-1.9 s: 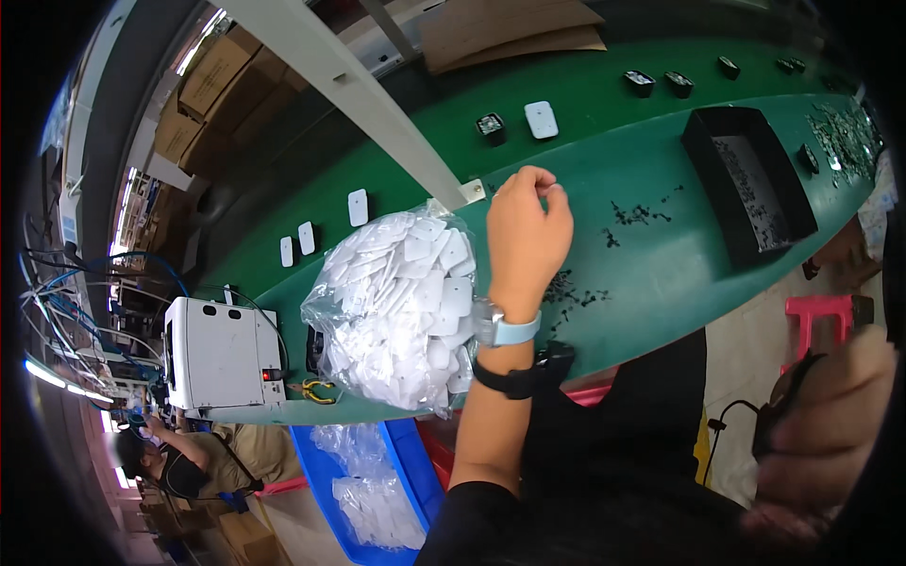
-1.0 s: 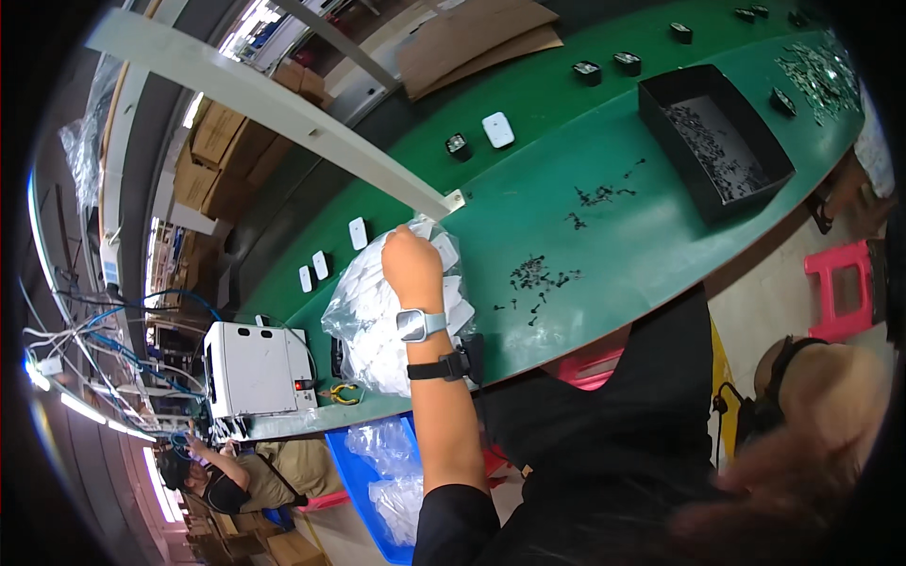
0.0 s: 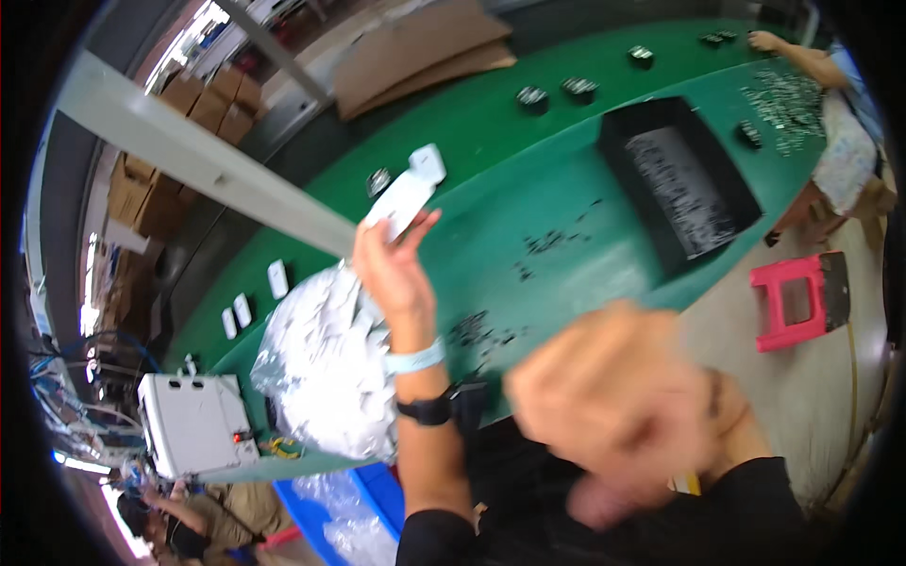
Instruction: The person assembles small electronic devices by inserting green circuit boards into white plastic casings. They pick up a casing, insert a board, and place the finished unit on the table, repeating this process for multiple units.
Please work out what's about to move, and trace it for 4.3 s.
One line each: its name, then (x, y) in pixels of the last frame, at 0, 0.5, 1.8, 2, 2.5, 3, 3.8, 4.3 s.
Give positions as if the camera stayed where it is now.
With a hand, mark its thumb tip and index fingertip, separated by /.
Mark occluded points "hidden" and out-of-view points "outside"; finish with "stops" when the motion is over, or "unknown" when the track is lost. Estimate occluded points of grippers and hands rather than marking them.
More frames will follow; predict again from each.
white plastic cover: (399, 204) (390, 237) (452, 240) (468, 236) (471, 242) (472, 251) (477, 255) (479, 247)
small black pin: hidden hidden hidden (470, 226) (472, 234) (473, 242) (475, 248) hidden
left hand: (377, 222)/(392, 208) (366, 251)/(382, 229) (438, 232)/(449, 212) (458, 232)/(470, 217) (451, 231)/(481, 242) (449, 231)/(481, 250) (458, 232)/(486, 252) (487, 249)/(498, 249)
right hand: (560, 506)/(607, 467) (525, 482)/(521, 485) (503, 239)/(499, 233) (490, 230)/(490, 220) (490, 236)/(486, 227) (498, 244)/(488, 236) (505, 246)/(491, 241) (496, 245)/(488, 222)

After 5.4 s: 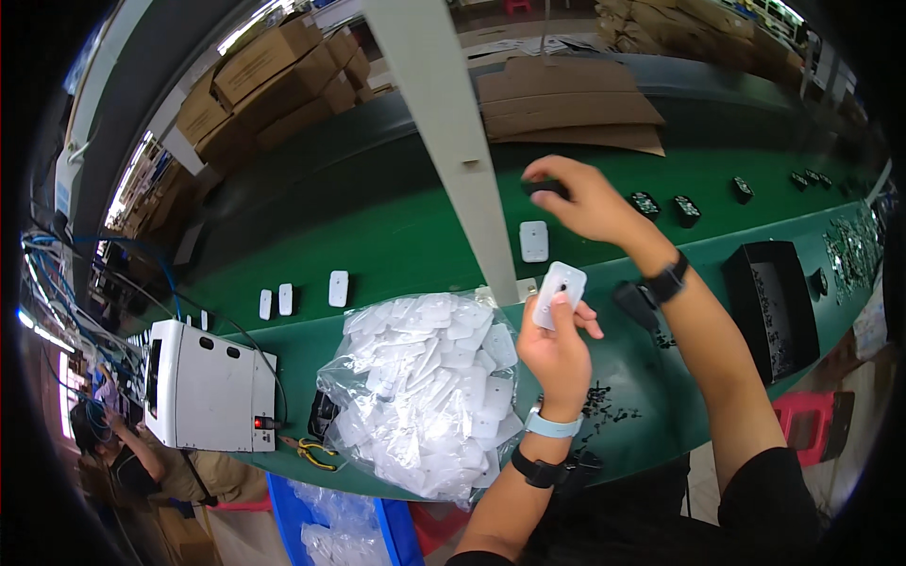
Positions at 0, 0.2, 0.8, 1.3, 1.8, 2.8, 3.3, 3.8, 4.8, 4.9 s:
white plastic cover: (559, 294) (583, 290) (601, 298) (606, 293) (621, 294) (632, 295) (573, 238) (555, 243) stops
black casing with circuit board: (546, 188) (644, 234) (654, 302) (665, 292) (651, 295) hidden hidden hidden hidden hidden
small black pin: (562, 287) (585, 284) (605, 294) (611, 285) hidden hidden hidden hidden hidden hidden
left hand: (564, 295)/(575, 286) (578, 292)/(593, 282) (573, 293)/(603, 284) (597, 295)/(605, 277) (617, 308)/(614, 287) (629, 313)/(624, 288) (610, 306)/(608, 297) (521, 328)/(513, 308) (497, 342)/(479, 320) (499, 341)/(480, 320)
right hand: (544, 205)/(542, 186) (638, 247)/(637, 218) (647, 299)/(642, 275) (654, 293)/(652, 269) (643, 304)/(644, 274) (636, 294)/(640, 272) (575, 234)/(571, 220) (624, 256)/(625, 249) (653, 335)/(653, 329) (654, 335)/(653, 329)

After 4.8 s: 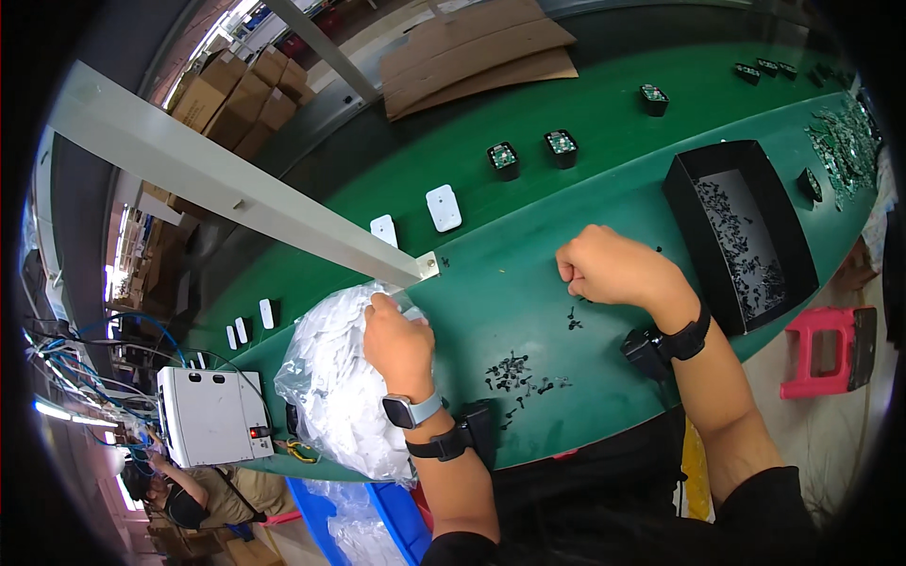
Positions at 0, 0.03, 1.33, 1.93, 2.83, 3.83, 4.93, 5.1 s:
white plastic cover: hidden hidden (505, 265) (515, 271) (455, 271) (477, 251) (510, 254) (496, 251)
black casing with circuit board: (503, 160) (503, 160) (503, 160) (503, 160) (503, 160) (530, 267) (527, 262) (518, 256)
small black pin: hidden hidden (516, 264) (503, 260) (487, 255) (489, 244) hidden hidden
left hand: (415, 324)/(391, 308) (417, 323)/(391, 307) (524, 285)/(507, 242) (523, 288)/(517, 257) (478, 263)/(484, 257) (455, 263)/(482, 245) (506, 287)/(503, 256) (509, 283)/(498, 254)
right hand: (579, 287)/(577, 280) (580, 286)/(578, 280) (534, 264)/(535, 256) (531, 264)/(529, 238) (522, 188)/(518, 171) (536, 273)/(531, 236) (532, 268)/(521, 235) (530, 260)/(517, 229)

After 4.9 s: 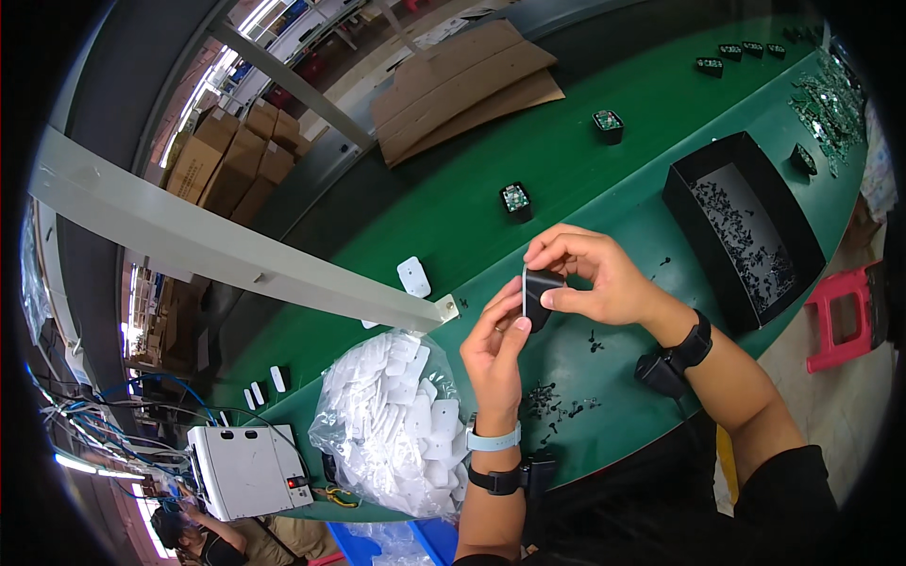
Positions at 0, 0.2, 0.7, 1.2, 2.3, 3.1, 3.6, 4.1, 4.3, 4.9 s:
white plastic cover: (525, 293) (511, 293) (432, 275) (420, 278) stops
white plastic cover: hidden hidden hidden hidden (409, 329) (420, 325) (483, 305) (525, 303) stops
left hand: (525, 321)/(518, 291) (528, 317)/(513, 291) (507, 302)/(473, 290) (505, 307)/(501, 306) (398, 332)/(393, 324) (392, 332)/(403, 303) (477, 311)/(468, 281) (532, 312)/(511, 280) (536, 313)/(510, 280) (534, 310)/(521, 289)
right hand: (548, 300)/(533, 270) (545, 293)/(529, 264) (467, 245)/(463, 231) (454, 228)/(445, 216) (598, 332)/(592, 333) (553, 455)/(552, 450) (530, 331)/(525, 318) (538, 293)/(539, 272) stops

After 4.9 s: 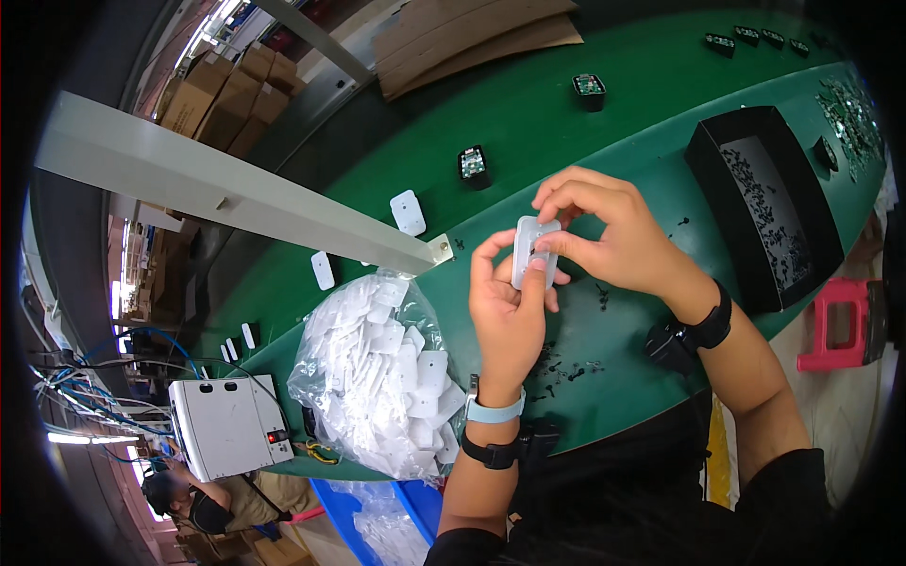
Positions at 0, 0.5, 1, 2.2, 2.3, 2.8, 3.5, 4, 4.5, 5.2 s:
white plastic cover: (534, 252) (531, 248) (528, 254) (496, 242) (496, 239) (476, 243) (482, 245) (470, 248) (477, 248) (479, 244)
black casing with circuit board: (473, 166) (473, 166) (473, 166) (473, 166) (473, 166) (604, 305) (554, 225) (540, 245) (545, 245) (554, 236)
small black pin: hidden hidden (538, 250) (497, 233) (495, 230) (478, 235) (483, 237) (468, 239) (475, 241) (478, 236)
left hand: (542, 256)/(527, 231) (535, 256)/(532, 231) (533, 256)/(533, 240) (492, 241)/(499, 233) (490, 240)/(496, 231) (475, 242)/(482, 232) (479, 249)/(489, 233) (465, 250)/(477, 236) (471, 252)/(481, 236) (448, 255)/(479, 236)
right hand: (550, 241)/(551, 219) (554, 238)/(552, 229) (554, 249)/(550, 237) (556, 191)/(553, 191) (560, 198)/(557, 194) (620, 326)/(592, 280) (562, 252)/(528, 201) (543, 233)/(513, 207) (542, 233)/(517, 217) (550, 229)/(524, 209)

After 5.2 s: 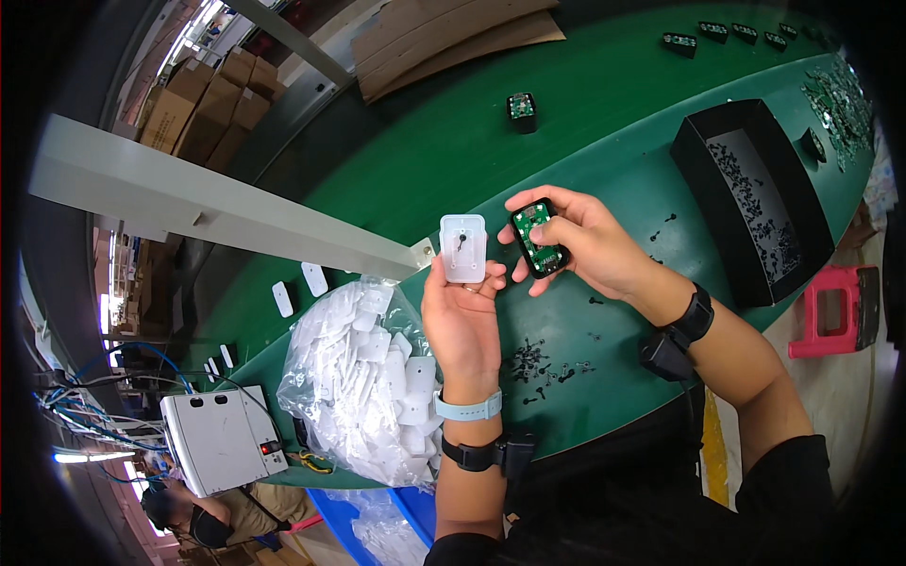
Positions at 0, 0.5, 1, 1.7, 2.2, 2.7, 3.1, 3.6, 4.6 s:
white plastic cover: (463, 248) (457, 244) (455, 238) (499, 230) (500, 237) (436, 189) (429, 192) stops
black casing with circuit board: (539, 238) (535, 235) (525, 222) (516, 226) (517, 222) hidden hidden hidden hidden
left hand: (432, 260)/(463, 240) (428, 263)/(449, 228) (444, 260)/(447, 219) (508, 265)/(489, 223) (523, 263)/(500, 230) (500, 255)/(472, 241) (513, 257)/(501, 251) (451, 317)/(445, 319) (388, 339)/(384, 335)
right hand: (535, 231)/(508, 211) (531, 227)/(507, 203) (542, 201)/(513, 184) (525, 236)/(521, 202) (525, 242)/(512, 202) (452, 180)/(438, 162) (452, 162)/(446, 130) (540, 287)/(540, 281) (526, 312)/(527, 308)

